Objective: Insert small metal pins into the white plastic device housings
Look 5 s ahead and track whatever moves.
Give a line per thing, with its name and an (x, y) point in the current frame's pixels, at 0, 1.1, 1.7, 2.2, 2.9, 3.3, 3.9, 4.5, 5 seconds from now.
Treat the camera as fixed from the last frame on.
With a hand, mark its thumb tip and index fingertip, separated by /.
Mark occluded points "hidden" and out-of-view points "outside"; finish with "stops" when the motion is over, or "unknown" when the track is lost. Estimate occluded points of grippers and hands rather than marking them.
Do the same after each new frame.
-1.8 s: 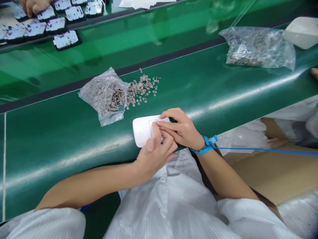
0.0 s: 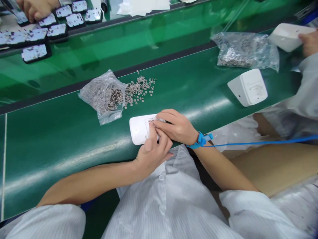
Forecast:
small metal pin: hidden hidden (148, 89) (159, 117) (155, 122) (159, 120) (159, 121) hidden hidden
right hand: (158, 127)/(154, 128) (155, 120)/(153, 118) (150, 90)/(150, 94) (163, 117)/(160, 119) (157, 120)/(162, 120) (165, 122)/(160, 121) (165, 126)/(159, 124) (162, 120)/(160, 118) (159, 120)/(159, 118)

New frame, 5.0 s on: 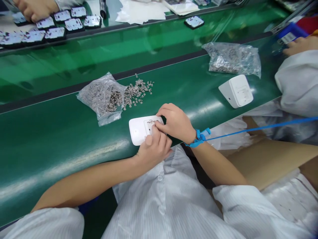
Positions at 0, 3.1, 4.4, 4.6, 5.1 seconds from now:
left hand: (170, 145)/(163, 137) (162, 146)/(167, 133) (168, 148)/(161, 131) (171, 147)/(161, 129) (171, 144)/(160, 129)

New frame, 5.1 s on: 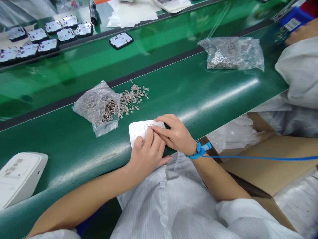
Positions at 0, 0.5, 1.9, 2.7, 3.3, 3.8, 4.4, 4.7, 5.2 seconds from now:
small metal pin: hidden hidden (145, 94) (158, 121) (154, 125) (157, 127) (157, 126) (157, 128) hidden
left hand: (171, 152)/(159, 136) (166, 150)/(159, 137) (164, 150)/(156, 139) (163, 147)/(157, 138) (165, 149)/(158, 138) (165, 147)/(161, 137) (167, 147)/(162, 135) (168, 148)/(162, 135) (165, 148)/(157, 143)
right hand: (159, 132)/(150, 130) (157, 131)/(153, 132) (148, 93)/(146, 96) (161, 124)/(160, 126) (158, 125)/(157, 128) (159, 128)/(157, 126) (163, 133)/(156, 129) (162, 132)/(157, 132) (161, 127)/(158, 123)

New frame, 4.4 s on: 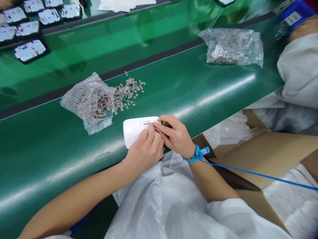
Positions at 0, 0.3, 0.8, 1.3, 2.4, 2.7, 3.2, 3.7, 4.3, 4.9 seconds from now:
white plastic device housing: (142, 131) (142, 134) (142, 136) (140, 138) outside outside stops
small metal pin: hidden hidden hidden hidden hidden hidden hidden (141, 83) (130, 97) (132, 98)
left hand: (163, 145)/(159, 133) (165, 146)/(159, 133) (162, 146)/(154, 140) (162, 146)/(154, 136) (26, 153)/(21, 155) (127, 105)/(131, 101) (133, 104)/(133, 99) (133, 103)/(133, 97) (133, 101)/(131, 98) (134, 101)/(130, 100)
right hand: (159, 131)/(152, 127) (159, 130)/(153, 130) (157, 124)/(155, 121) (149, 124)/(149, 122) (156, 115)/(157, 120) (145, 84)/(139, 85) (142, 84)/(137, 85) (143, 85)/(140, 84) (130, 96)/(131, 95) (133, 96)/(134, 97)

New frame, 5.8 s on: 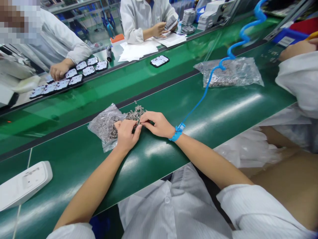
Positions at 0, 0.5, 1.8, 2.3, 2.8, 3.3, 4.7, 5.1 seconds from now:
small metal pin: (140, 123) (139, 125) (140, 127) (140, 127) (139, 126) (139, 125) (147, 109) (149, 107)
left hand: (140, 125)/(139, 125) (140, 126)/(139, 125) (142, 128)/(139, 128) (143, 128)/(139, 127) (143, 128)/(141, 124) (143, 127)/(141, 123) (144, 132)/(147, 130) (142, 131)/(146, 130)
right hand: (143, 123)/(142, 126) (142, 127)/(142, 129) (142, 128)/(141, 130) (143, 126)/(143, 129) (142, 126)/(140, 129) (142, 125)/(139, 128) (144, 107)/(147, 109) (148, 105)/(151, 109)

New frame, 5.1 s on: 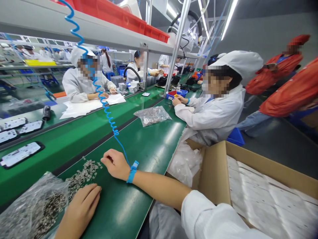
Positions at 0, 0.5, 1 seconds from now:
right hand: (100, 159)/(104, 162) (103, 156)/(105, 156) (107, 158)/(108, 157)

